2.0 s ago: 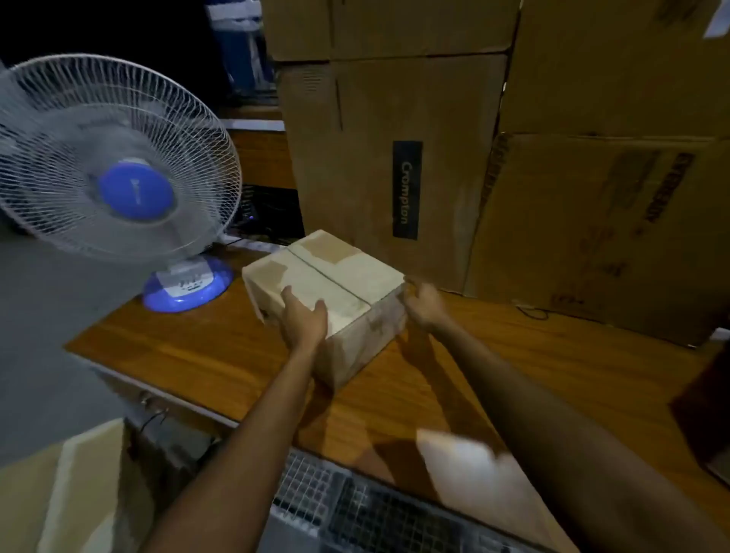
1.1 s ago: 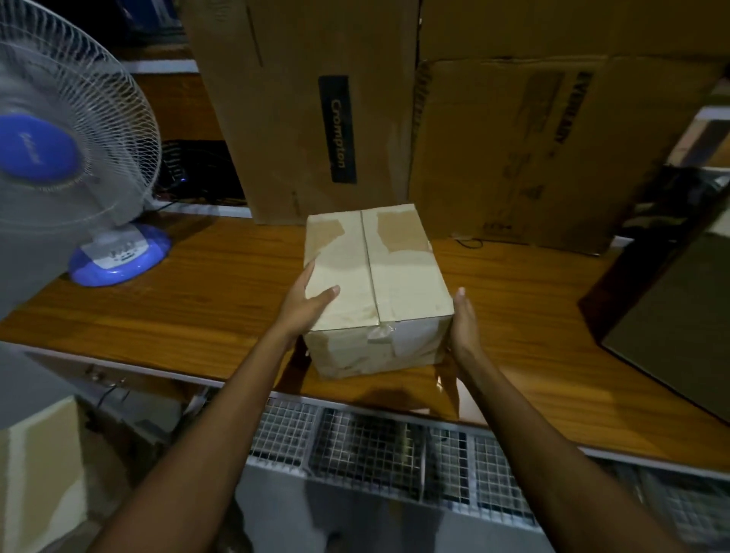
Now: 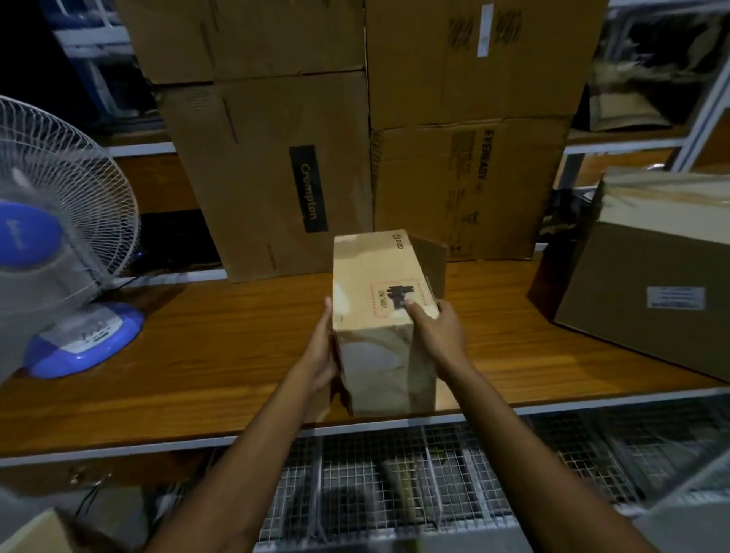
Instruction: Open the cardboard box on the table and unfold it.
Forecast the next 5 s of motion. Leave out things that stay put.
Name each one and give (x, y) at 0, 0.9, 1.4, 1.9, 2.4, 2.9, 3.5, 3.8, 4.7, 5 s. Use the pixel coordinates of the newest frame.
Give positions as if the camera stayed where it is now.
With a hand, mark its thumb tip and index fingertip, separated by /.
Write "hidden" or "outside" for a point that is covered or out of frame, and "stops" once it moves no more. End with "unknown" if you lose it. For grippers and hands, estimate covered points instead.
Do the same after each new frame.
small pale cardboard box: (386, 323) (348, 346) (344, 344) (344, 347) (339, 337) (325, 337) (346, 330) stops
left hand: (330, 298)/(359, 308) (294, 312)/(304, 314) (297, 282)/(309, 288) (348, 352)/(354, 334) (343, 333)/(328, 340) (301, 334)/(291, 318) (297, 341)/(283, 297) (302, 340)/(284, 296) (323, 279)/(321, 275) (315, 276)/(312, 260)
right hand: (408, 299)/(423, 302) (330, 346)/(325, 328) (403, 276)/(396, 282) (362, 342)/(366, 351) (338, 358)/(359, 337) (337, 337)/(362, 317) (431, 320)/(438, 317) (398, 325)/(413, 312) (373, 277)/(371, 265) (378, 266)/(375, 261)

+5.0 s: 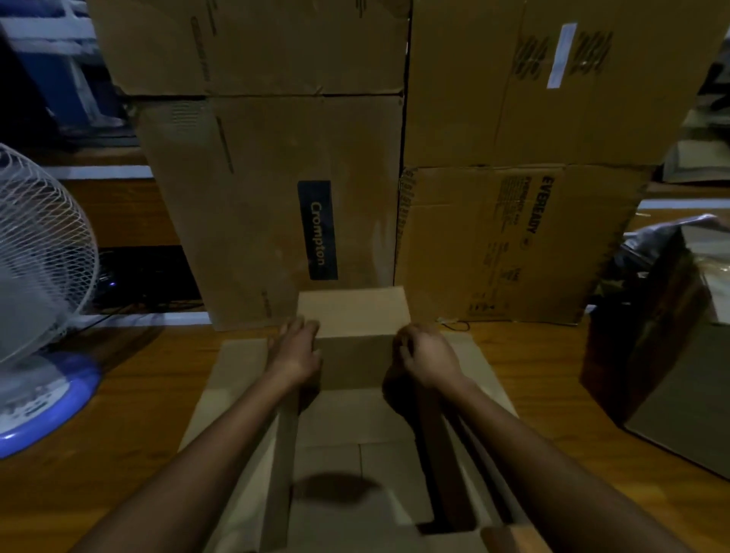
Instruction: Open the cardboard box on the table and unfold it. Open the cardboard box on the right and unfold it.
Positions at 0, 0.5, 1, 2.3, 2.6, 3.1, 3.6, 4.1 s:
small pale cardboard box: (357, 428) (355, 449) (308, 414) (321, 378) stops
large taped brown cardboard box: (678, 353) (678, 353) (678, 353) (678, 353) (678, 353) (678, 353) outside (695, 378)
left hand: (320, 349)/(317, 323) (303, 496)/(277, 436) (232, 451)/(232, 419) outside unknown
right hand: (403, 345)/(400, 335) (423, 504)/(440, 459) (353, 443)/(371, 422) outside unknown

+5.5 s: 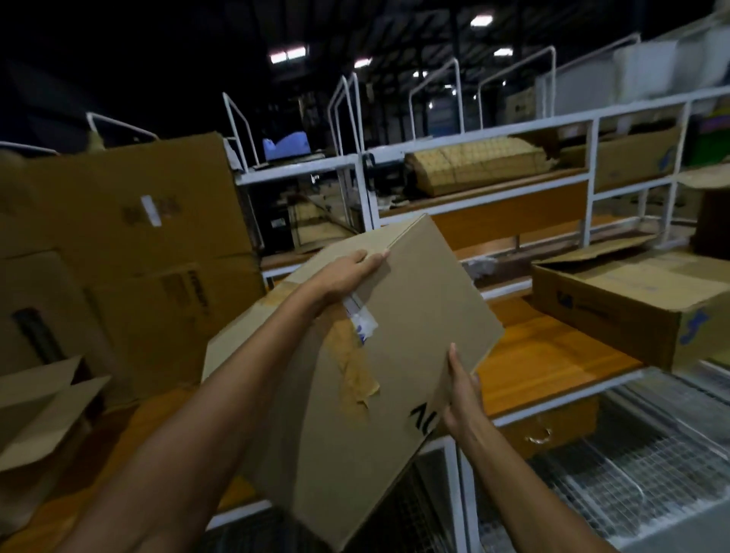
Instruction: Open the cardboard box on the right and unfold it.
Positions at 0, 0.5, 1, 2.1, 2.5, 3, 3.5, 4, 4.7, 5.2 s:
large taped brown cardboard box: (354, 376) (372, 351) (334, 365) (365, 380) (370, 381) (369, 382) (367, 384) (368, 388) (363, 387) (370, 386)
left hand: (394, 247)/(376, 264) (271, 248)/(314, 266) (198, 375)/(244, 370) (211, 383)/(247, 396) (283, 375)/(264, 370) (346, 334)/(339, 337) (235, 335)/(227, 314) (288, 364)/(273, 362) (357, 356)/(346, 364) (370, 341)/(360, 343)
right hand: (446, 344)/(441, 355) (408, 286)/(445, 270) (326, 324)/(344, 281) (333, 376)/(333, 358) (358, 360)/(351, 348) (339, 369)/(352, 364) (338, 364)/(345, 360) (349, 366)/(349, 371) (385, 278)/(387, 283) (475, 276)/(482, 249)

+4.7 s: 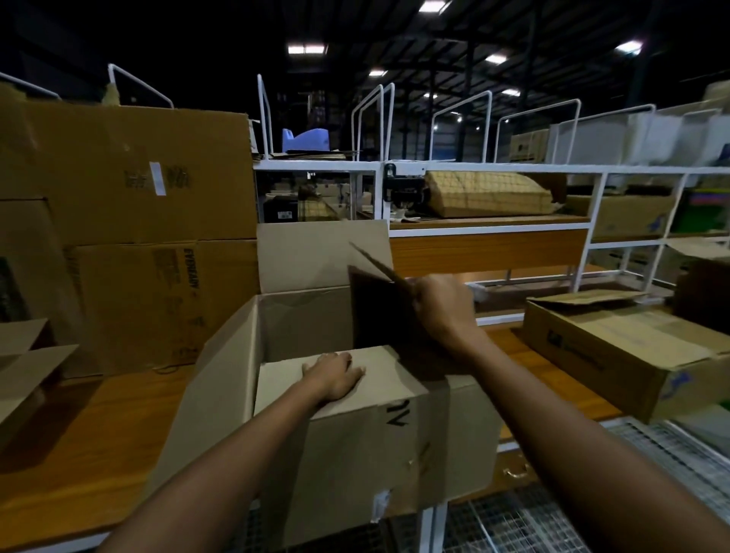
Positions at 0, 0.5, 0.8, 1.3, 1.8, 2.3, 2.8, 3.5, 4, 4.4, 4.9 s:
large taped brown cardboard box: (359, 399) (368, 395) (369, 396) (386, 392) (404, 404) (433, 414) (392, 377) (351, 362) (333, 349) (323, 336) (359, 380)
left hand: (362, 367)/(347, 373) (377, 353)/(364, 353) (390, 344)/(375, 346) (382, 250)/(388, 255) (391, 392)/(380, 386) (409, 443)/(378, 448) (358, 327)/(346, 326) (301, 325)/(286, 314) (285, 315)/(273, 309) (277, 304)/(265, 298) (325, 326)/(308, 311)
right hand: (413, 293)/(412, 299) (495, 305)/(504, 279) (470, 352)/(485, 360) (519, 285)/(489, 303) (473, 385)/(470, 377) (474, 441)/(474, 427) (395, 333)/(403, 339) (403, 310)/(405, 297) (384, 301)/(386, 291) (364, 295)/(366, 284) (384, 317)/(384, 305)

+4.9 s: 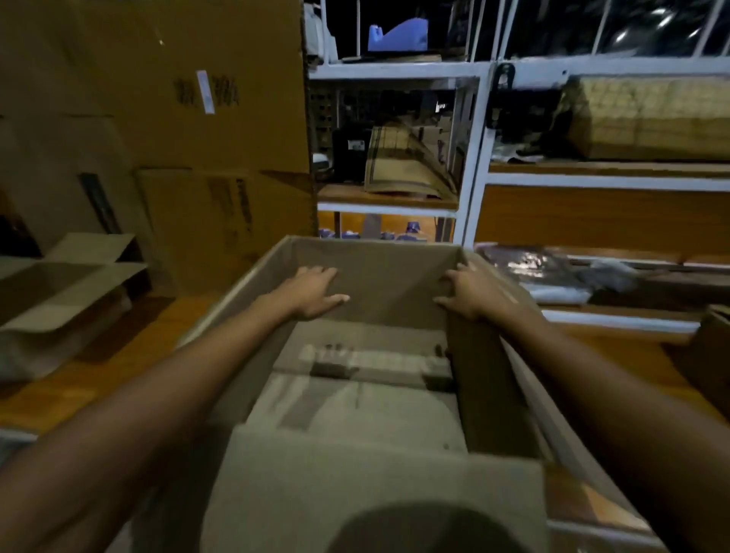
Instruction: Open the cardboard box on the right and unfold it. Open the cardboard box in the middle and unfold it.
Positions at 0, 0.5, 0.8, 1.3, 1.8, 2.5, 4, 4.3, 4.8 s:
large taped brown cardboard box: (365, 382) (356, 370) (340, 356) (313, 374) (452, 322) stops
yellowish cardboard box with blue logo: (712, 348) (712, 348) (712, 348) (712, 348) (712, 348) (712, 348) outside outside (724, 412)
left hand: (347, 296)/(335, 271) (386, 502)/(367, 451) (364, 442)/(339, 410) (428, 430)/(418, 381) outside outside outside outside (721, 254)/(708, 221)
right hand: (432, 298)/(440, 280) (447, 486)/(425, 454) (406, 434)/(398, 404) (434, 456)/(457, 384) outside outside outside outside outside

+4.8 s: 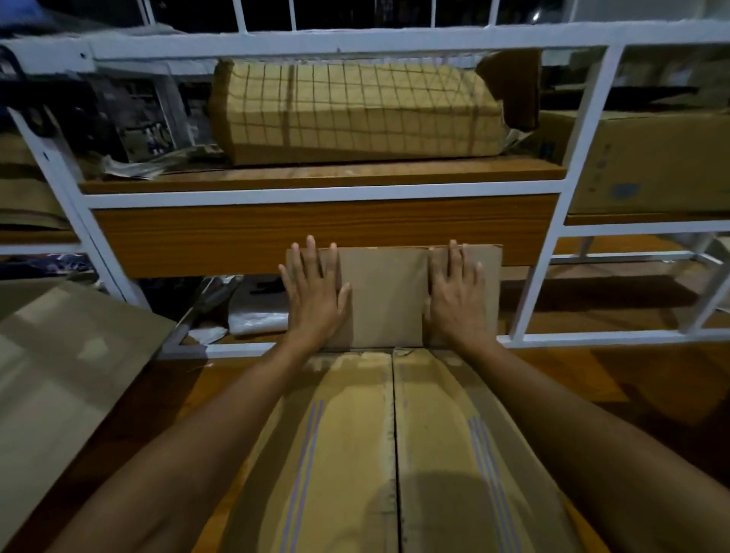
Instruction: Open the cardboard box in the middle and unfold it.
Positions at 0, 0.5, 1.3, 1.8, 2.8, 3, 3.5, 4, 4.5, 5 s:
yellowish cardboard box with blue logo: (396, 462) (393, 485) outside outside outside outside outside outside outside outside
left hand: (349, 284)/(331, 244) (345, 342)/(335, 357) (398, 551)/(395, 507) outside outside/(224, 498) outside/(308, 484) outside/(428, 539) outside/(446, 550) outside outside
right hand: (424, 302)/(434, 252) (430, 343)/(436, 354) outside/(432, 547) outside outside outside outside outside outside outside

